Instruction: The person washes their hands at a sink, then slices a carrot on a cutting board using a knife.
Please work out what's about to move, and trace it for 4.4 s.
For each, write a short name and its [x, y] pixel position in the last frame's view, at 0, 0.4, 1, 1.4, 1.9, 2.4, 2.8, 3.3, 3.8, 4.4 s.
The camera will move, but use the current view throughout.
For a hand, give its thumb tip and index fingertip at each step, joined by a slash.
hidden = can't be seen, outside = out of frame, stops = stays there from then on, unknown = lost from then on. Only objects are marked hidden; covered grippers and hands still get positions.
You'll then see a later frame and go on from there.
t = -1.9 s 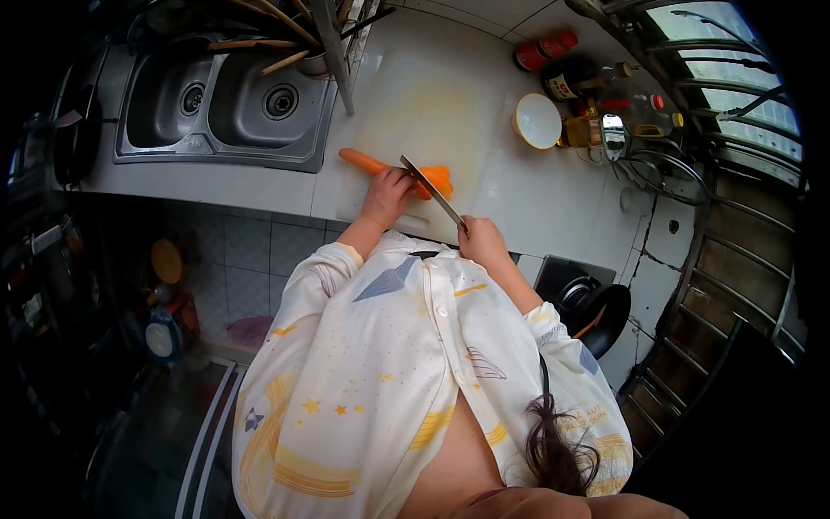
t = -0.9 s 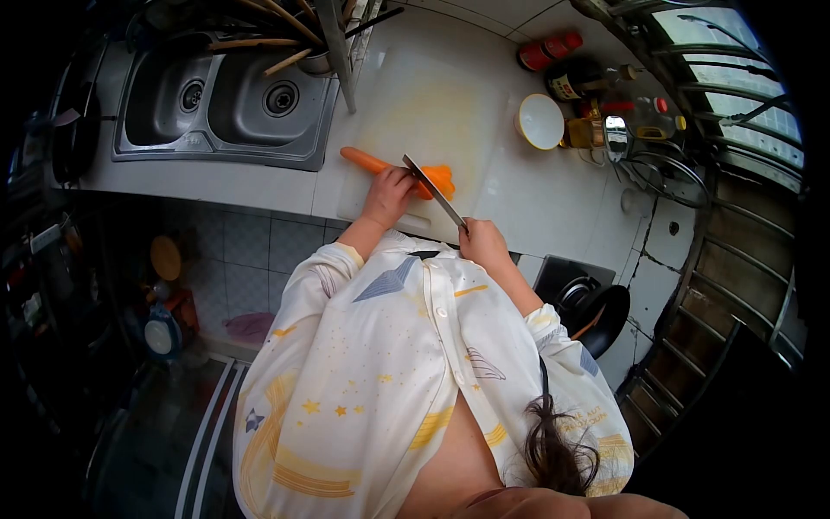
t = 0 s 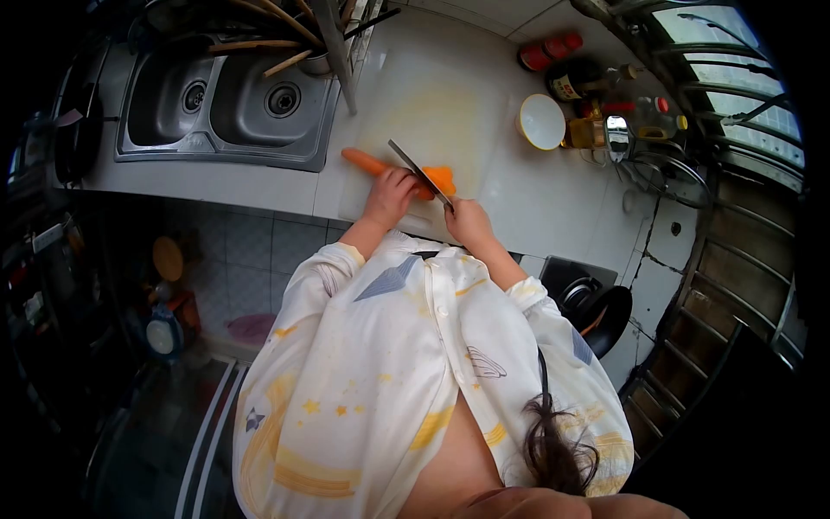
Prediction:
kitchen cleaver: [423, 176] [435, 190] [421, 173] [416, 171] [421, 170] [399, 205] [430, 188] [441, 179] stops
large carrot: [380, 169] [381, 168] [381, 168] [379, 170] [382, 190] [318, 201] [355, 201] [380, 189] [389, 169] [394, 166]
left hand: [414, 193]/[415, 183] [413, 190]/[418, 181] [415, 188]/[416, 179] [415, 192]/[414, 181] [385, 203]/[391, 183] [323, 213]/[311, 198] [356, 212]/[354, 191] [398, 188]/[391, 182] [402, 173]/[407, 167] [415, 199]/[424, 194]
right hand: [447, 210]/[448, 210] [463, 228]/[464, 232] [447, 209]/[450, 210] [440, 203]/[440, 201] [444, 203]/[446, 196] [431, 228]/[431, 226] [458, 217]/[459, 216] stops

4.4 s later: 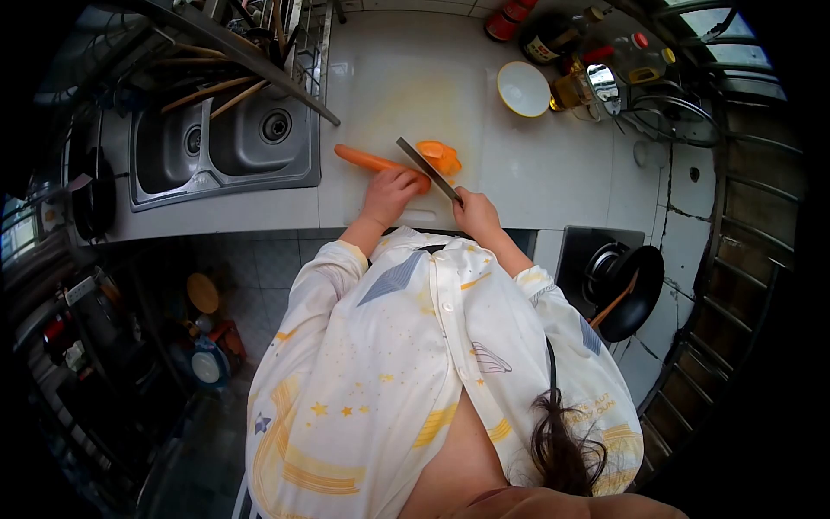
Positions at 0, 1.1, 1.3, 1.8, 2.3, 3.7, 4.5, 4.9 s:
kitchen cleaver: [431, 171] [421, 171] [417, 170] [415, 168] [418, 169] [412, 164] stops
right hand: [457, 202]/[457, 199] [452, 199]/[454, 200] [447, 197]/[452, 197] [445, 193]/[450, 195] [448, 194]/[451, 197] [442, 189]/[447, 192] [443, 193]/[446, 194] [436, 189]/[441, 191]

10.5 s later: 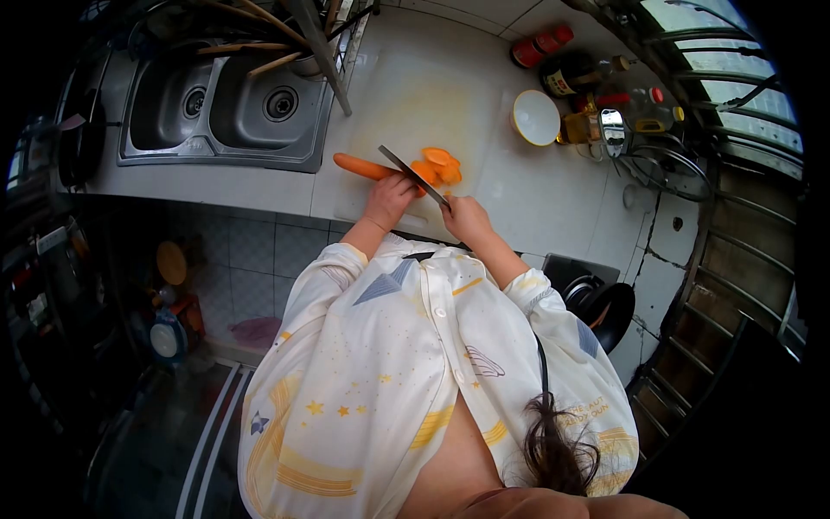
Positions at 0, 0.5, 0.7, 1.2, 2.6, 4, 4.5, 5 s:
kitchen cleaver: [415, 178] [404, 170] [415, 177] [408, 171] [424, 173] [427, 166] [429, 169] [436, 177]
large carrot: [376, 171] [374, 171] [375, 172] [374, 172] [381, 172] [432, 214] stops
left hand: [411, 196]/[417, 188] [412, 197]/[418, 189] [412, 196]/[417, 189] [412, 196]/[418, 187] [385, 186]/[394, 166] [430, 197]/[418, 183] [424, 196]/[426, 183] [423, 194]/[425, 181]
right hand: [444, 207]/[447, 211] [433, 196]/[435, 197] [443, 207]/[446, 209] [436, 200]/[438, 201] [443, 205]/[446, 187] [449, 202]/[443, 189] [453, 203]/[449, 196] [464, 212]/[460, 205]

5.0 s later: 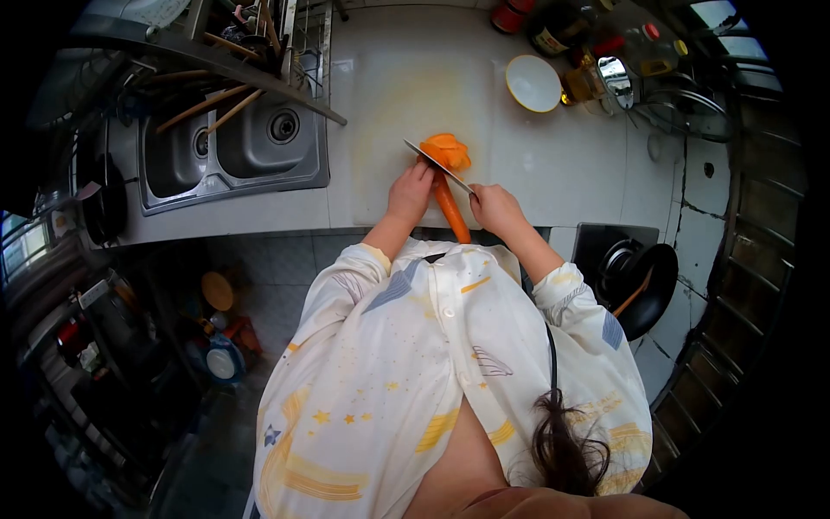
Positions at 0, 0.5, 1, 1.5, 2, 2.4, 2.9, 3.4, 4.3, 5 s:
kitchen cleaver: [440, 167] [435, 167] [433, 164] [421, 158] [432, 165] [427, 162] [430, 164] [426, 163] [420, 160] [416, 163]
right hand: [475, 198]/[471, 191] [470, 197]/[467, 190] [465, 193]/[461, 187] [451, 185]/[450, 182] [465, 193]/[467, 194] [459, 190]/[462, 189] [464, 194]/[462, 191] [463, 192]/[464, 192] [454, 188]/[458, 188] [445, 182]/[446, 169]

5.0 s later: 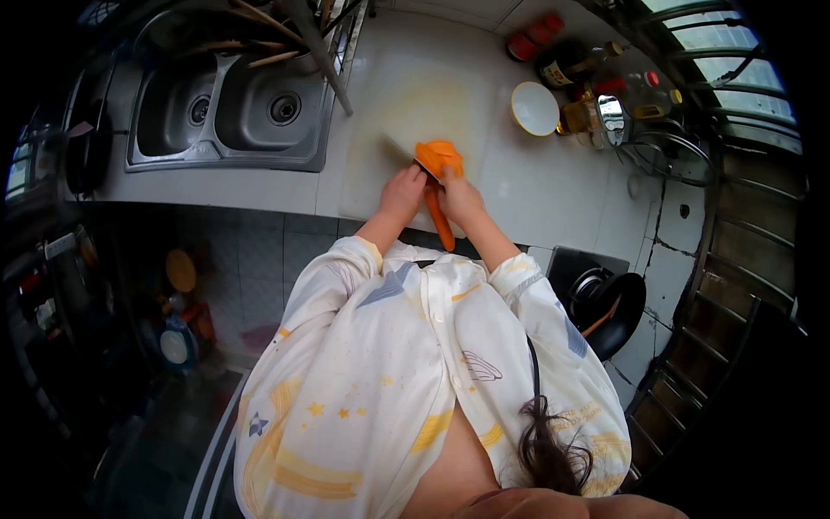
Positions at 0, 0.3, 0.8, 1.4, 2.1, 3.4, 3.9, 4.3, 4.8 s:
right hand: [440, 185]/[443, 173] [454, 198]/[457, 197] [454, 197]/[457, 200] [455, 198]/[458, 199] [443, 189]/[444, 188] [453, 194]/[454, 196] [442, 191]/[445, 191] [454, 196]/[455, 195] [448, 191]/[447, 191]

